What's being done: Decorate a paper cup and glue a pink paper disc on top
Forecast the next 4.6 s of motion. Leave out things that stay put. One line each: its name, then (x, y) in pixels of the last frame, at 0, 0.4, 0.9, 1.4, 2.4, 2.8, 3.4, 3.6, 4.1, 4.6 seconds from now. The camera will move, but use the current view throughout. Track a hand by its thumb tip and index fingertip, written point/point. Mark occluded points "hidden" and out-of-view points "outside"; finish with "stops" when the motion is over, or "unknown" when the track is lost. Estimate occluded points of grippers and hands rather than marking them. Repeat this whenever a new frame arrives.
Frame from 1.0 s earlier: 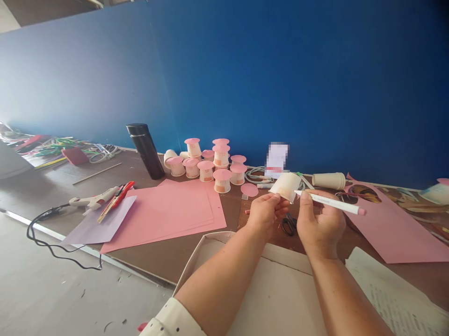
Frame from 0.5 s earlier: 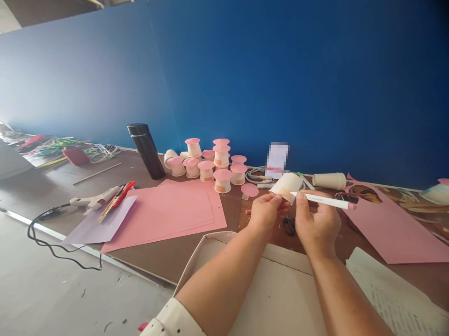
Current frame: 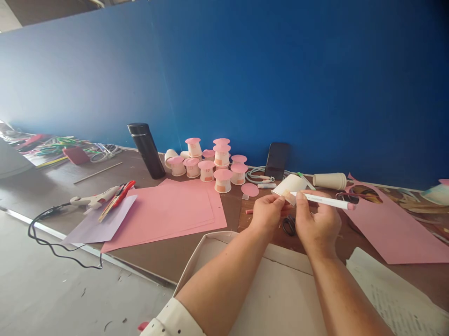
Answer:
white paper cup: (289, 188) (278, 185) (269, 186) (272, 184) (273, 183) (272, 184) (272, 189) (273, 188) (274, 188) (276, 190)
white marker with pink end: (323, 200) (328, 195) (299, 178) (290, 173) (274, 164) (306, 154) (309, 186) (301, 188) (300, 189) (298, 189)
left hand: (285, 196)/(290, 201) (275, 194)/(280, 197) (269, 193)/(273, 195) (273, 190)/(275, 195) (271, 190)/(274, 194) (270, 193)/(274, 195) (270, 196)/(272, 197) (270, 195)/(273, 196) (272, 195)/(275, 197) (277, 197)/(279, 200)
right hand: (300, 194)/(300, 193) (306, 187)/(306, 188) (288, 180)/(288, 182) unknown

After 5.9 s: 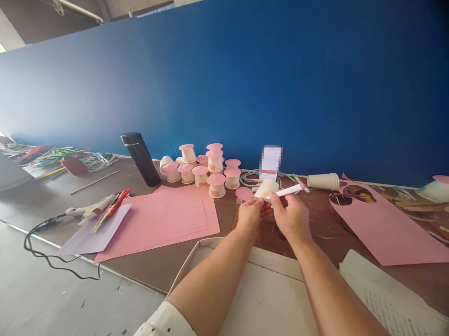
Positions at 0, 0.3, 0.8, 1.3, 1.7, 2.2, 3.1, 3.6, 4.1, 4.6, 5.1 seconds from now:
white marker with pink end: (286, 191) (305, 195) (298, 199) (298, 198) (297, 198) (301, 198) (296, 197) (305, 198) (302, 198) (299, 198) (295, 198)
right hand: (273, 191)/(273, 196) (282, 191)/(280, 191) (279, 193)/(279, 194) (279, 194)/(278, 195) (278, 194)/(277, 195) (281, 194)/(280, 193) (277, 194)/(277, 196) (282, 192)/(282, 194) (281, 193)/(281, 194) (280, 194)/(279, 193) (276, 195)/(276, 194)

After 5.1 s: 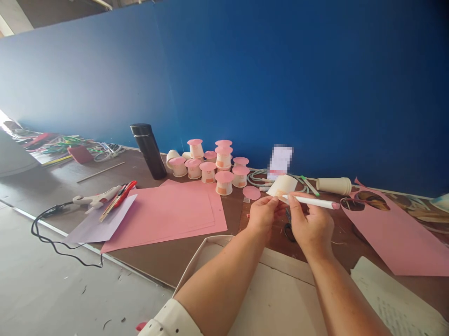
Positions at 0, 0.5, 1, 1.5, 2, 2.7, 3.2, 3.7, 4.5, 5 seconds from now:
white marker with pink end: (311, 201) (310, 201) (310, 201) (309, 201) (312, 201) (315, 200) (314, 200) (312, 200) (320, 200) (319, 200)
left hand: (281, 194)/(284, 199) (281, 197)/(286, 201) (282, 198)/(285, 205) (283, 198)/(284, 209) (283, 199)/(285, 209) (282, 196)/(284, 202) stops

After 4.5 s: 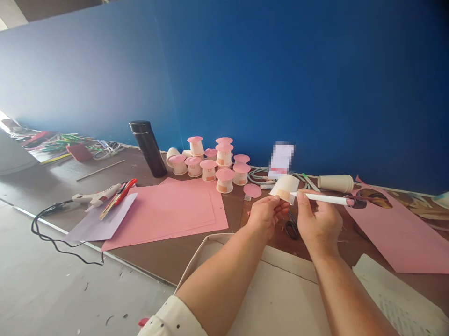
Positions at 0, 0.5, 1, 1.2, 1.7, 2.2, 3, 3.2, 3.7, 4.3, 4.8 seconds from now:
left hand: (278, 196)/(283, 198) (279, 197)/(286, 199) (284, 196)/(289, 203) (285, 198)/(290, 205) (283, 196)/(287, 201) (278, 195)/(282, 197) (277, 195)/(282, 197) (277, 196)/(282, 196) (277, 196)/(282, 196) (281, 195)/(284, 199) (280, 196)/(285, 200)

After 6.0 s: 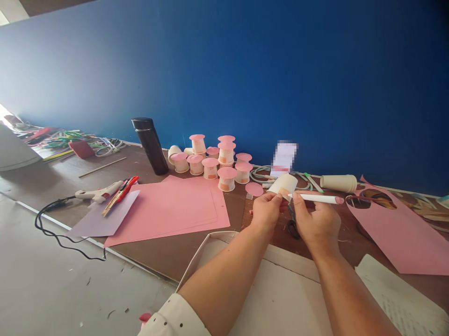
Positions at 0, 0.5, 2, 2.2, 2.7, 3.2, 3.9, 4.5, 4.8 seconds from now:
left hand: (284, 193)/(287, 197) (282, 195)/(288, 199) (284, 197)/(288, 208) (283, 197)/(288, 206) (286, 196)/(289, 208) (288, 197)/(288, 209) (280, 193)/(284, 193) stops

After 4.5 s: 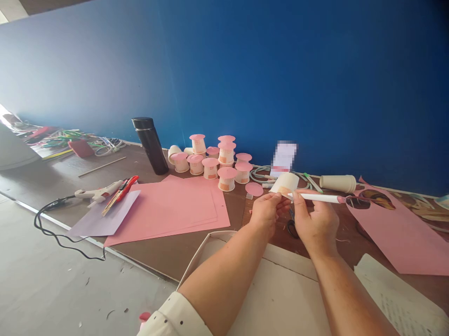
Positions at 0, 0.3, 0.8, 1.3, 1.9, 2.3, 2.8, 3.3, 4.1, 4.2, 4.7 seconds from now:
left hand: (281, 193)/(286, 195) (282, 193)/(286, 196) (275, 193)/(282, 191) (278, 194)/(284, 194) (276, 194)/(282, 193) (278, 194)/(282, 195) (281, 195)/(285, 198) (283, 194)/(286, 198) (285, 196)/(288, 204) stops

